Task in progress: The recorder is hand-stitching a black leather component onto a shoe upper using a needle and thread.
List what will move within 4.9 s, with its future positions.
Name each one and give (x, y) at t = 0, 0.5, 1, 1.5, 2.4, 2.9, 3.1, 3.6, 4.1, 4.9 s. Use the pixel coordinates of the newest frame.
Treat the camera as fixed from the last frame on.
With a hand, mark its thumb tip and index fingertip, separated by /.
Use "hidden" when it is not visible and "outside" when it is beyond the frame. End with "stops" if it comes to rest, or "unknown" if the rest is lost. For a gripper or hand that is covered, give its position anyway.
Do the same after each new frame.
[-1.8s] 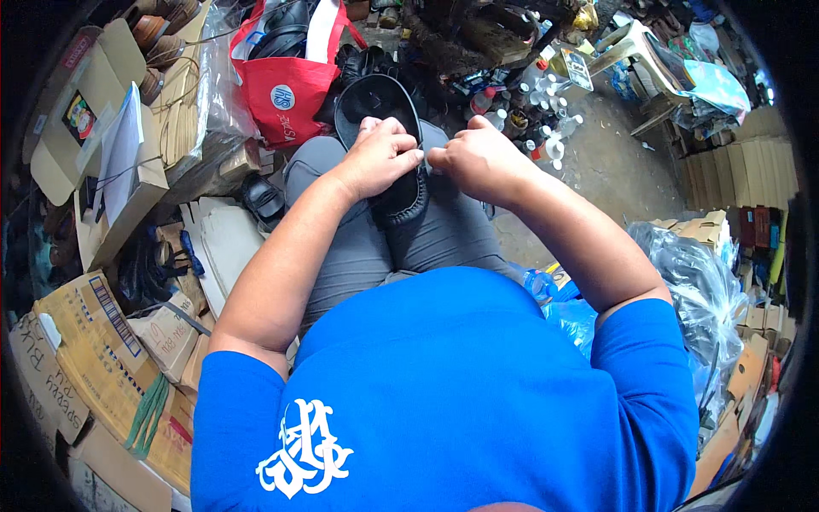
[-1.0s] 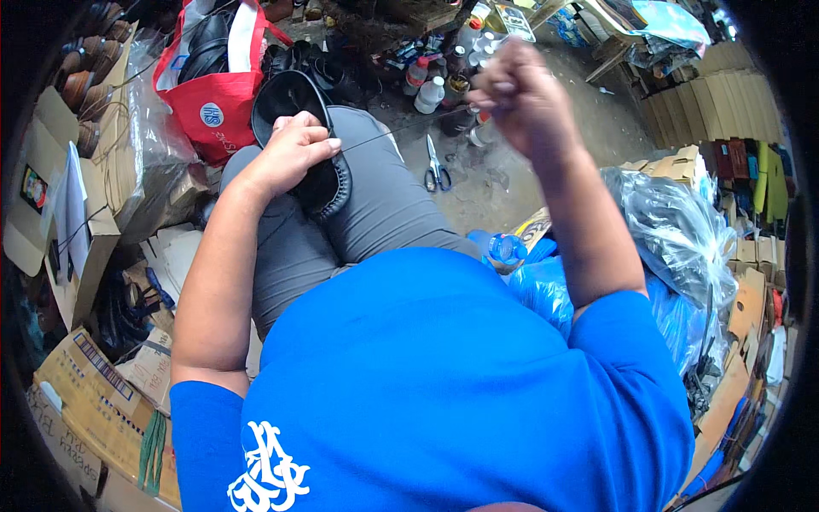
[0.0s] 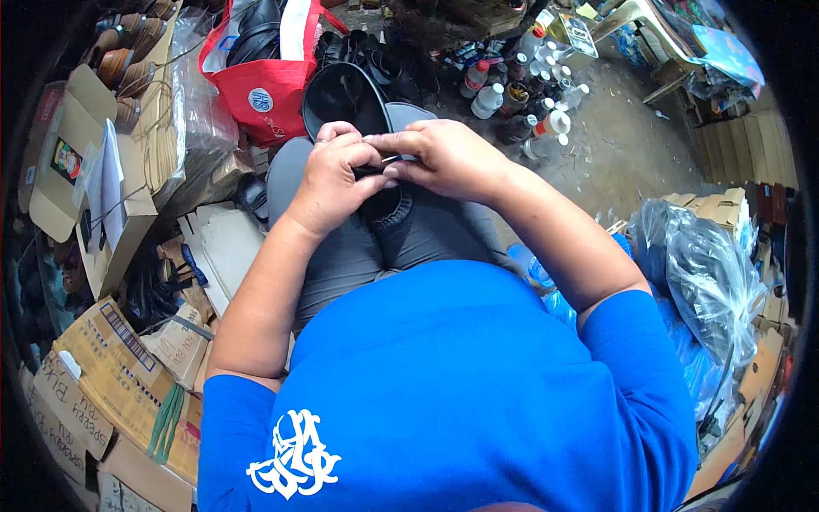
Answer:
black leather shoe upper: (361, 138) (365, 144) (363, 146) (362, 145) (362, 146) (360, 148) (360, 149) (357, 146) (358, 145) (347, 153)
metal sewing needle: (388, 160) (398, 174) (402, 160) (406, 145) (413, 172) hidden hidden hidden hidden hidden
left hand: (386, 184)/(381, 164) (384, 187)/(382, 175) (384, 187)/(382, 180) (394, 173)/(392, 165) (398, 173)/(399, 164) (390, 180)/(408, 170) (392, 181)/(410, 170) (376, 168)/(389, 156) (383, 168)/(393, 154) (269, 121)/(306, 141)
right hand: (398, 171)/(376, 142) (405, 169)/(417, 160) (400, 176)/(412, 164) (442, 159)/(419, 145) (428, 178)/(419, 170) (436, 180)/(417, 175) (437, 177)/(414, 173) (414, 170)/(408, 166) (407, 172)/(408, 165) (501, 171)/(501, 178)

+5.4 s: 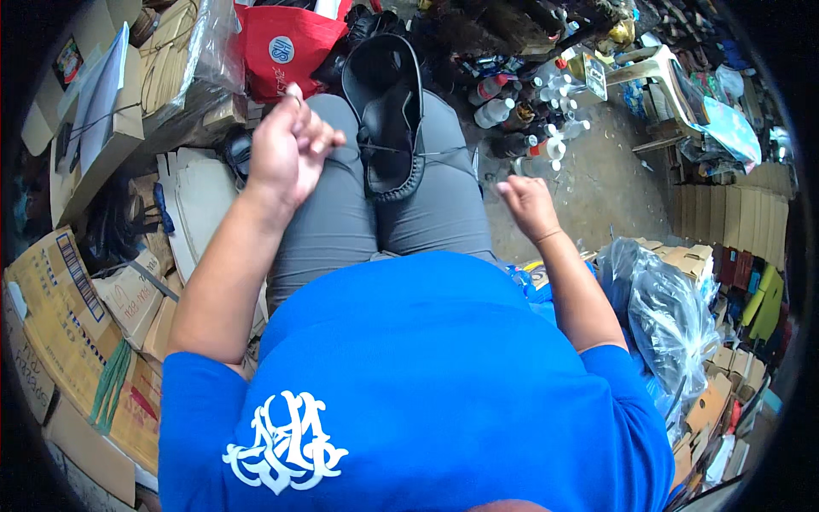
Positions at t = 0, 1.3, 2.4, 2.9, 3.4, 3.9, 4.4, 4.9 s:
black stitching thread: (384, 148) hidden (452, 164) (414, 160) (451, 167) (441, 179) hidden hidden
left hand: (295, 86)/(301, 116) (390, 123)/(380, 107) (405, 156)/(401, 136) (396, 154)/(365, 153) (400, 133)/(417, 83) (417, 140)/(423, 116) (417, 140)/(428, 132) (412, 144)/(428, 133)
right hand: (495, 184)/(503, 195) (421, 152)/(440, 151) (477, 167)/(465, 156) (432, 167)/(463, 184) (504, 154)/(500, 159) (460, 170)/(447, 156) (457, 165)/(447, 155) (451, 162)/(443, 150)

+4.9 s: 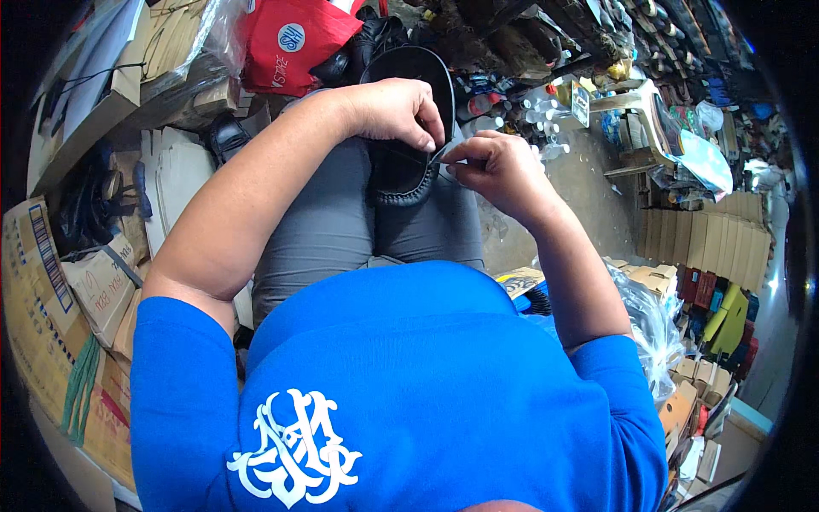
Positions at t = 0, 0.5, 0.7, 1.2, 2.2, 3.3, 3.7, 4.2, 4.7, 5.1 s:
black leather shoe upper: (408, 125) (410, 126) (410, 126) (411, 125) (408, 125) (387, 124) (383, 124) (392, 125) stops
metal sewing needle: (439, 162) (437, 162) hidden hidden hidden (414, 156) (409, 157) (415, 155) stops
black stitching thread: hidden hidden hidden (391, 148) hidden hidden (243, 37) (407, 153) (427, 129) (428, 129)
right hand: (457, 172)/(450, 160) (455, 174)/(448, 161) (462, 172)/(452, 162) (455, 170)/(446, 160) (443, 173)/(440, 161) (442, 181)/(431, 169) (444, 186)/(431, 169) (447, 188)/(432, 168) (453, 173)/(435, 163) (451, 176)/(433, 163)

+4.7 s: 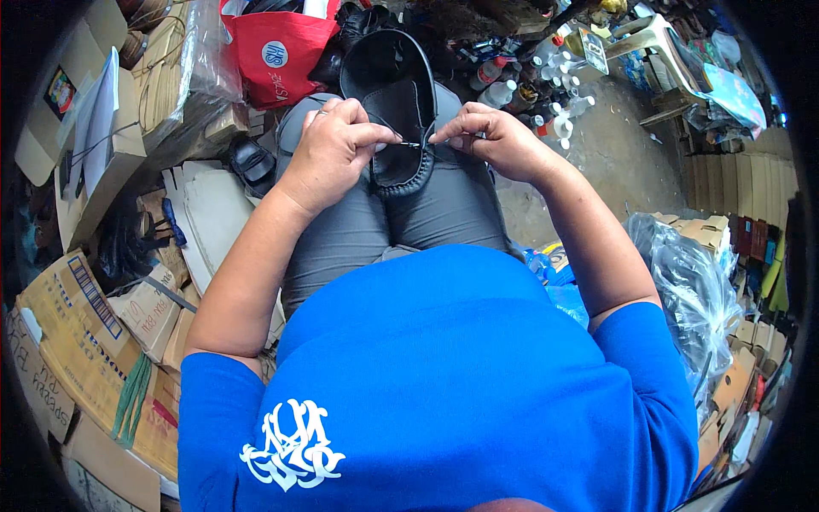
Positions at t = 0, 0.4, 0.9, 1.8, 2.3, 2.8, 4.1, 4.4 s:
metal sewing needle: (409, 143) (413, 144) (422, 142) (437, 140) hidden hidden hidden (439, 130)
black stitching thread: (416, 109) (417, 108) (414, 108) (443, 127) (457, 137) (405, 115) (353, 155) hidden
left hand: (371, 149)/(393, 139) (380, 149)/(396, 145) (392, 148)/(403, 141) (398, 148)/(396, 143) (411, 144)/(409, 138) (393, 151)/(395, 144) (205, 192)/(198, 180) (411, 138)/(412, 99)
right hand: (457, 148)/(434, 141) (455, 151)/(433, 141) (456, 154)/(433, 140) (449, 145)/(455, 140) (486, 125)/(489, 121) (448, 144)/(443, 141) (573, 166)/(570, 159) (465, 130)/(459, 125)

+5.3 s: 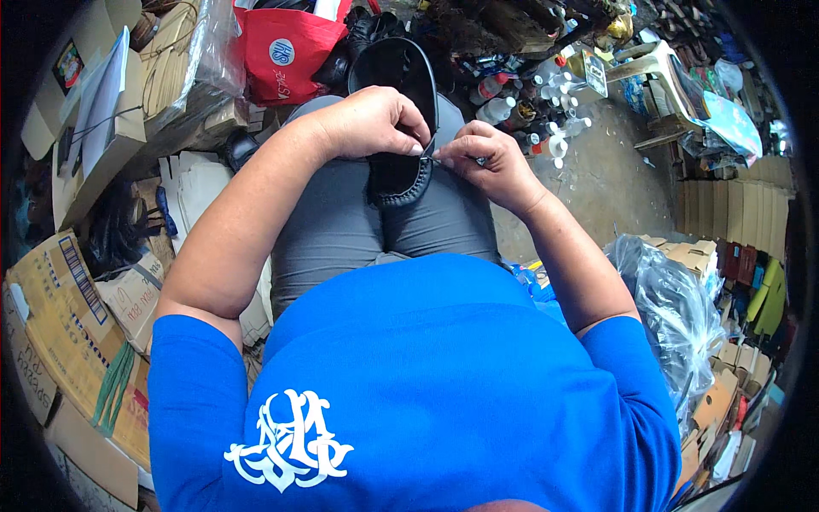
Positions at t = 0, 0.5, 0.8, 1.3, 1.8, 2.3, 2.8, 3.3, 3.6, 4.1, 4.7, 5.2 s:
black stitching thread: hidden hidden hidden (404, 154) (371, 126) (393, 144) (454, 156) (397, 133) (399, 135) (441, 165) stops
left hand: (414, 155)/(420, 144) (404, 159)/(424, 152) (402, 147)/(416, 135) (379, 160)/(396, 108) (326, 76)/(359, 97) (283, 108)/(293, 97) (411, 205)/(413, 160) (416, 201)/(414, 160) (417, 199)/(416, 162) (396, 124)/(400, 88) (410, 137)/(415, 117) (414, 138)/(422, 128)
right hand: (450, 165)/(439, 157) (460, 167)/(438, 164) (441, 162)/(435, 160) (445, 157)/(448, 159) (498, 162)/(499, 168) (497, 179)/(493, 195) (540, 137)/(532, 131) (435, 158)/(457, 155) (449, 173)/(473, 172) (464, 163)/(453, 151) (464, 157)/(451, 148) (464, 151)/(448, 144)

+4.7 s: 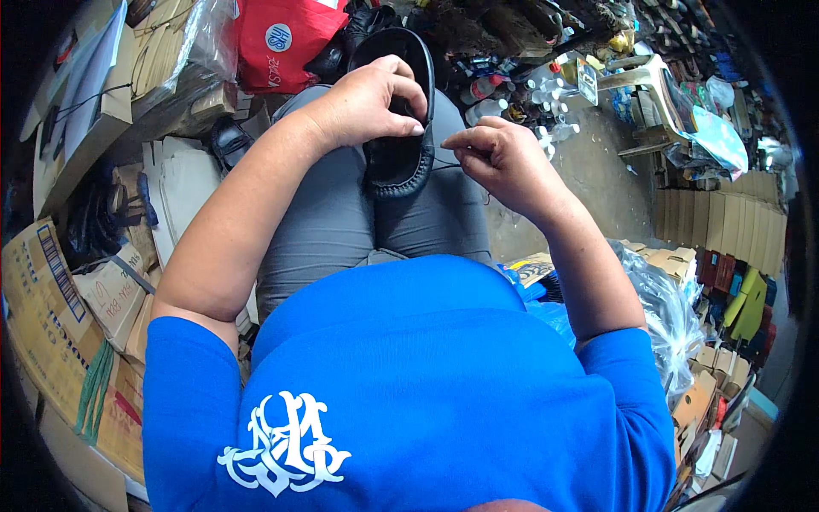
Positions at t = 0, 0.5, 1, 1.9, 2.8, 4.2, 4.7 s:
black stitching thread: (445, 164) (445, 166) hidden hidden (392, 133) (421, 113) (420, 111)
left hand: (410, 133)/(416, 114) (414, 134)/(422, 125) (416, 137)/(424, 125) (406, 124)/(415, 97) (308, 56)/(311, 90) (378, 145)/(396, 136) (377, 146)/(397, 138)
right hand: (464, 158)/(452, 148) (465, 152)/(448, 143) (461, 149)/(447, 144) (452, 153)/(441, 142) (514, 101)/(506, 131) (472, 159)/(432, 141) (464, 155)/(432, 141)

